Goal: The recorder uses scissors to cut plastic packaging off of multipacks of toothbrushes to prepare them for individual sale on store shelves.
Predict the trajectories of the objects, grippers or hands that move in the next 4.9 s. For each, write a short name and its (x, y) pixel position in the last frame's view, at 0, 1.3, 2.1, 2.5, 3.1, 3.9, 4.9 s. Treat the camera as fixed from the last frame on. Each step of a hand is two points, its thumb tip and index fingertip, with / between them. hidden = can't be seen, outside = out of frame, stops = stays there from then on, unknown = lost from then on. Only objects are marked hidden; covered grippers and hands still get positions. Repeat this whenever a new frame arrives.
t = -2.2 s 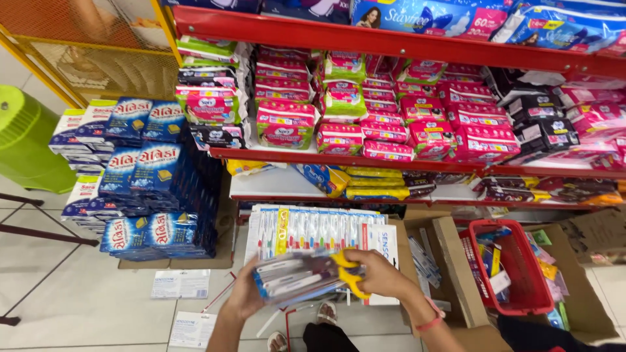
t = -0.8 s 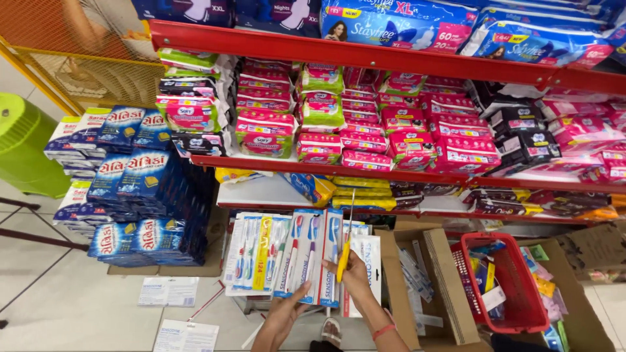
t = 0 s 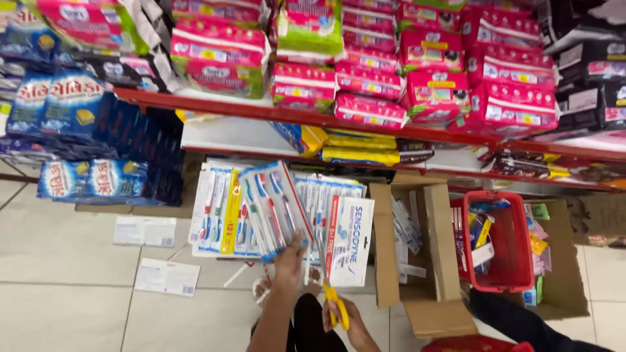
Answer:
yellow-handled scissors: (328, 288) (314, 298) (315, 282) (313, 278) (313, 271) (311, 262) (307, 239)
Sensodyne toothbrush multipack: (275, 209) (271, 224) (273, 229) (276, 225) (274, 223) (263, 234) (261, 234)
left hand: (298, 233)/(293, 228) (290, 246)/(281, 236) (296, 257)/(283, 247) (300, 255)/(284, 245) (300, 253)/(289, 247) (299, 262)/(292, 254) (298, 264)/(287, 254)
right hand: (332, 300)/(327, 315) (322, 312)/(314, 331) (319, 283)/(314, 302) (312, 284)/(312, 302) (312, 276)/(312, 296) (307, 265)/(308, 283) (300, 241)/(306, 259)

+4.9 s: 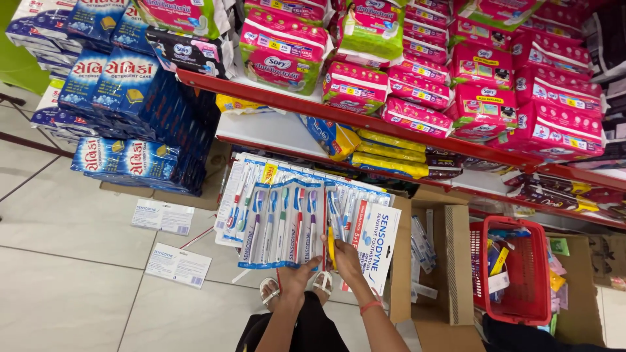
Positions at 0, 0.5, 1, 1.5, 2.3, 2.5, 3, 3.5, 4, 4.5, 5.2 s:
yellow-handled scissors: (330, 235) (334, 227) (350, 247) (367, 189) (379, 190) (376, 186) (447, 203) (474, 233) (494, 237) (449, 231) (356, 200)
Sensodyne toothbrush multipack: (284, 225) (283, 221) (297, 211) (297, 211) (311, 217) (315, 215) (382, 213) (438, 244) (452, 250) (414, 267) (328, 259)
single packaged blue toothbrush: (335, 217) (335, 217) (335, 217) (340, 215) (394, 237) (408, 243) (441, 256) hidden hidden hidden hidden
left hand: (320, 259)/(307, 248) (317, 260)/(305, 247) (310, 243)/(305, 240) (299, 251)/(296, 245) (302, 246)/(299, 237) (309, 243)/(307, 233) (370, 250)/(366, 239) (433, 275)/(420, 262) (447, 285)/(437, 274) (380, 281)/(364, 267) (337, 241)/(323, 233)
right hand: (323, 236)/(326, 255) (332, 234)/(333, 247) (347, 267)/(358, 261) (350, 200)/(351, 193) (355, 205)/(368, 206) (360, 205)/(375, 201) (439, 227)/(452, 217) (467, 248)/(474, 243) (472, 254)/(466, 238) (435, 263)/(424, 250) (345, 226)/(344, 220)

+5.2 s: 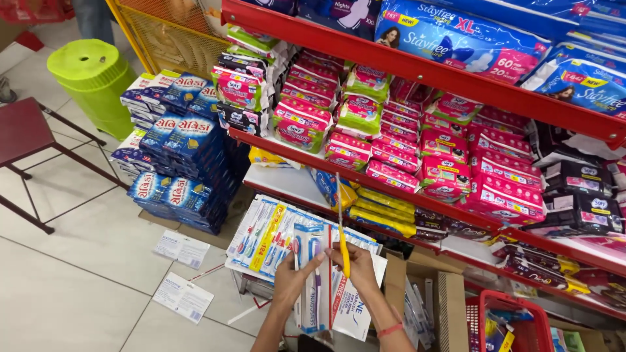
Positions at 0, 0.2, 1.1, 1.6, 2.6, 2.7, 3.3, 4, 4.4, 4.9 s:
yellow-handled scissors: (342, 233) (342, 224) (363, 214) (360, 219) (367, 248) (369, 246) (349, 234) (354, 241) (339, 284) (345, 278)
Sensodyne toothbrush multipack: (313, 278) (310, 272) (325, 260) (333, 264) (328, 249) (332, 246) (314, 225) (307, 200) (319, 195) (327, 198)
left hand: (321, 259)/(313, 256) (323, 257)/(312, 250) (326, 234)/(320, 235) (338, 249)/(322, 244) (330, 251)/(316, 239) (334, 247)/(313, 230) (329, 278)/(323, 224) (312, 255)/(312, 199) (328, 249)/(321, 193) (331, 250)/(322, 195)
right hand: (331, 252)/(331, 249) (331, 245)/(329, 245) (349, 231)/(349, 232) (347, 240)/(348, 238) (355, 269)/(355, 267) (355, 270)/(356, 265) (335, 256)/(336, 252) (343, 258)/(338, 261) (327, 301)/(332, 299) (337, 289)/(338, 299)

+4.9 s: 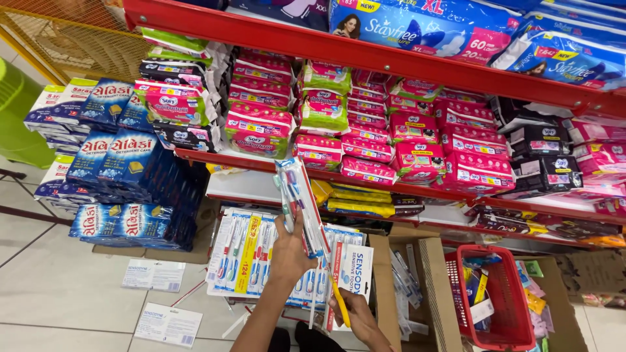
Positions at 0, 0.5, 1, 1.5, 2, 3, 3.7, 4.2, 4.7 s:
yellow-handled scissors: (335, 284) (337, 276) (342, 286) (345, 264) (344, 257) (336, 258) (328, 253) (317, 249) (335, 243)
Sensodyne toothbrush multipack: (302, 209) (309, 214) (314, 217) (328, 226) (327, 239) (318, 266) (307, 264) (303, 271) (304, 269)
left hand: (317, 263)/(296, 207) (324, 274)/(304, 215) (328, 275)/(310, 220) (331, 279)/(326, 228) (327, 294)/(327, 244) (320, 325)/(305, 252) (302, 271)/(291, 256) (290, 258)/(288, 259) (305, 255)/(301, 243)
right hand: (329, 298)/(332, 307) (328, 292)/(332, 295) (336, 301)/(337, 308) (337, 274)/(336, 276) (333, 270)/(337, 269) (328, 271)/(326, 276) (317, 265)/(315, 267) (303, 273)/(303, 266) (314, 267)/(317, 260)

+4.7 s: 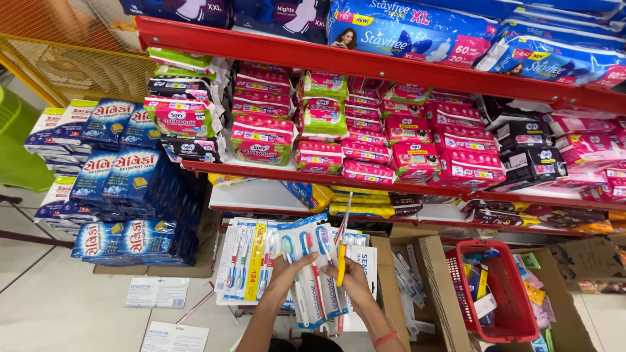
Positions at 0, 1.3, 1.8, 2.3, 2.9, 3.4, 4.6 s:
yellow-handled scissors: (343, 244) (348, 228) (342, 225) (346, 225) (347, 228) (354, 231) (353, 241)
Sensodyne toothbrush multipack: (315, 271) (316, 285) (312, 280) (320, 274) (319, 271) (321, 271) (310, 261)
left hand: (316, 256)/(310, 247) (317, 242)/(305, 248) (315, 237)/(302, 247) (327, 255)/(314, 245) (324, 252)/(312, 242) (328, 253)/(319, 243) (320, 270)/(299, 258)
right hand: (325, 269)/(327, 262) (328, 244)/(331, 240) (325, 252)/(327, 252) (330, 245)/(331, 243) (329, 247)/(330, 244) (334, 249)/(335, 244) (332, 263)/(332, 259)

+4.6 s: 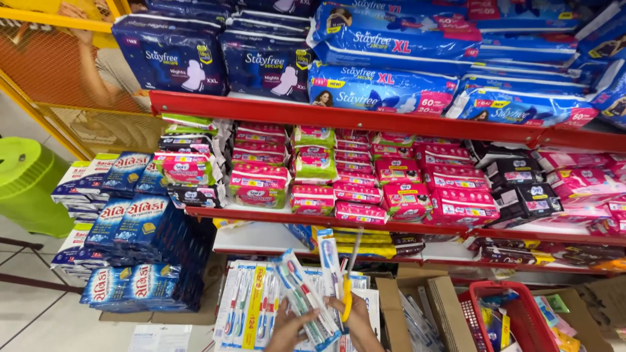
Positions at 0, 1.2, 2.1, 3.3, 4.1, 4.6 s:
yellow-handled scissors: (348, 279) (364, 293) (455, 329) (383, 291) (384, 281) (385, 328)
Sensodyne toothbrush multipack: (306, 300) (312, 305) (396, 336) (350, 325) (355, 305) (326, 285)
single packaged purple toothbrush: (332, 270) (351, 295) hidden hidden hidden hidden
left hand: (315, 310)/(296, 297) (324, 320)/(297, 298) (396, 336)/(390, 334) (336, 312)/(342, 313) (352, 310)/(347, 303) (317, 287)/(324, 287)
right hand: (327, 302)/(328, 298) (351, 309)/(352, 309) (449, 345)/(459, 348) (370, 313)/(366, 313) (365, 302)/(363, 297) (385, 338)/(375, 344)

